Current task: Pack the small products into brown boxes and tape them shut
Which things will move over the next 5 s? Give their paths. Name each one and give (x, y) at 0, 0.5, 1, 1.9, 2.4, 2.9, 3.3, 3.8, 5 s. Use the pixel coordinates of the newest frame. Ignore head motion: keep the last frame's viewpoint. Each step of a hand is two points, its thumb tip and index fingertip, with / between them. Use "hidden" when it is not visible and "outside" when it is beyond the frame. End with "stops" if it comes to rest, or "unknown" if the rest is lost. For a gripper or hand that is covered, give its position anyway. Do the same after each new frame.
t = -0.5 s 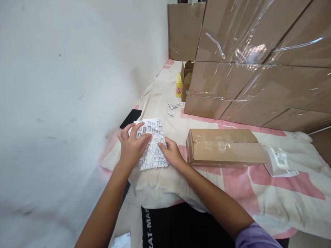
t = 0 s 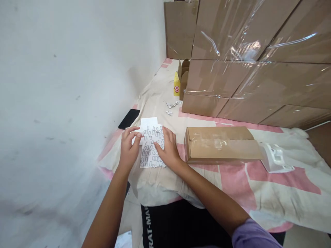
brown cardboard box: (221, 145) (221, 145) (221, 145) (221, 145) (212, 168) (214, 170) stops
white sheet of small labels: (153, 146) (157, 148) (170, 139) (179, 131) stops
small white label sticker: hidden hidden (299, 183) (255, 151) (240, 162) hidden hidden hidden (239, 168)
left hand: (140, 134)/(142, 138) (153, 148)/(151, 142) (170, 142)/(168, 133) (181, 132)/(177, 119) (204, 159)/(197, 144) (207, 160)/(196, 145) (208, 162)/(197, 147) (209, 162)/(198, 148) (210, 162)/(200, 148)
right hand: (155, 142)/(159, 129) (204, 186)/(206, 189) (295, 189)/(314, 190) (255, 153)/(254, 153) (246, 165)/(240, 165) (247, 167)/(242, 172) (245, 173)/(246, 177) (241, 172)/(241, 175) (241, 164)/(239, 169)

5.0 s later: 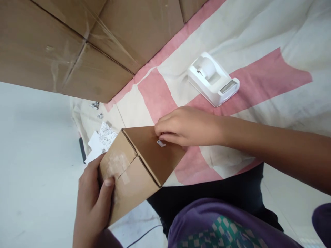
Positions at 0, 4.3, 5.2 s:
brown cardboard box: hidden (35, 50) (3, 167)
small yellow product carton: hidden (45, 77) (129, 165)
left hand: (111, 175)/(110, 156) (31, 66)/(47, 64) (140, 171)/(133, 164)
right hand: (161, 136)/(164, 142) (23, 72)/(11, 44) (23, 211)/(21, 204)

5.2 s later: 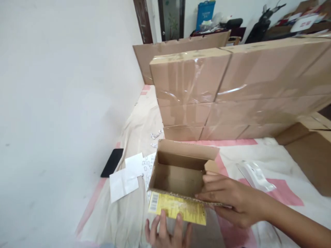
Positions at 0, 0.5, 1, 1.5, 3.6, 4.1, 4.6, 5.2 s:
brown cardboard box: (182, 172) (257, 196) (267, 199) (246, 200) (228, 185) (220, 185) (215, 185) (219, 185)
small yellow product carton: (177, 208) (177, 218) (242, 196) (225, 195) stops
left hand: (180, 222)/(181, 209) (177, 234)/(173, 206) (239, 203)/(233, 180) (194, 221)/(192, 194) (201, 195)/(203, 183) (197, 199)/(198, 183) (196, 203)/(198, 186) (200, 196)/(206, 185)
right hand: (211, 209)/(194, 203) outside outside outside/(277, 210) (265, 182)/(279, 192) (273, 187)/(279, 194) (272, 190)/(281, 205) (268, 193)/(281, 208)

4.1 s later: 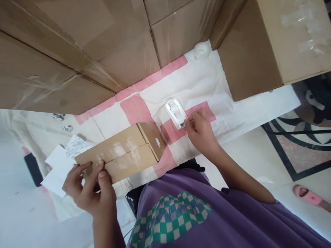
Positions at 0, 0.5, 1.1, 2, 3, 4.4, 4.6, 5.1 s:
brown cardboard box: (122, 153) (120, 154) (117, 156) (90, 176) (114, 158) (121, 155) stops
white sheet of small labels: (78, 147) (78, 147) (78, 147) (78, 147) (78, 147) (78, 147) (89, 160) (89, 166)
left hand: (107, 174)/(101, 161) (111, 175)/(105, 162) (107, 172)/(104, 163) (113, 214)/(94, 178) (107, 168)/(89, 150) (95, 167)/(89, 163) (99, 171)/(95, 167) (90, 178)/(95, 177)
right hand: (186, 120)/(190, 126) (184, 125)/(190, 135) (185, 126)/(192, 136) (126, 203)/(128, 203) (125, 163)/(110, 155) (105, 221)/(107, 221) (110, 193)/(101, 184) (110, 183)/(103, 170)

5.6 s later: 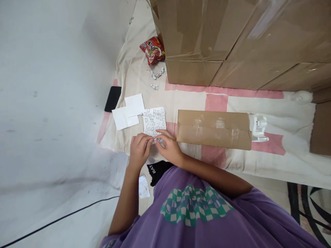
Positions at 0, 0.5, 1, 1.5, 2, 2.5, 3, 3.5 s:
white sheet of small labels: (155, 125) (154, 124) (173, 139) stops
small white label sticker: hidden hidden (248, 147) (236, 144) (234, 143) (240, 145) (236, 142) (233, 141)
left hand: (151, 140)/(153, 141) (152, 135)/(148, 128) (179, 123)/(172, 115) (195, 113)/(190, 98) (194, 113)/(189, 99) (192, 113)/(188, 99) stops
right hand: (156, 141)/(153, 140) (166, 152)/(165, 158) (250, 147)/(244, 152) (237, 141)/(235, 148) (234, 139)/(235, 149) (244, 140)/(241, 150) (236, 139)/(235, 147) (243, 141)/(232, 142)

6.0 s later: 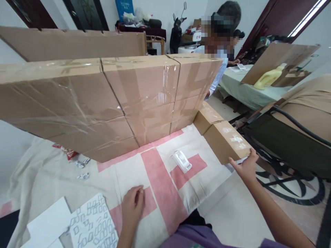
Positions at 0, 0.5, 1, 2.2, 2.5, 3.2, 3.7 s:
brown cardboard box: (228, 141) (219, 135) (216, 128) (211, 127) stops
brown cardboard box: hidden hidden (39, 127) outside hidden (132, 240) (129, 229)
red snack bag: (66, 151) (66, 151) (66, 151) outside outside (146, 243) outside
left hand: (142, 191)/(144, 188) (143, 191)/(144, 188) (93, 217)/(103, 218) (1, 177)/(17, 172) unknown
right hand: (227, 157)/(248, 146) (220, 149)/(238, 138) (212, 143)/(225, 125) outside outside (169, 237)/outside (174, 206)/(166, 212)

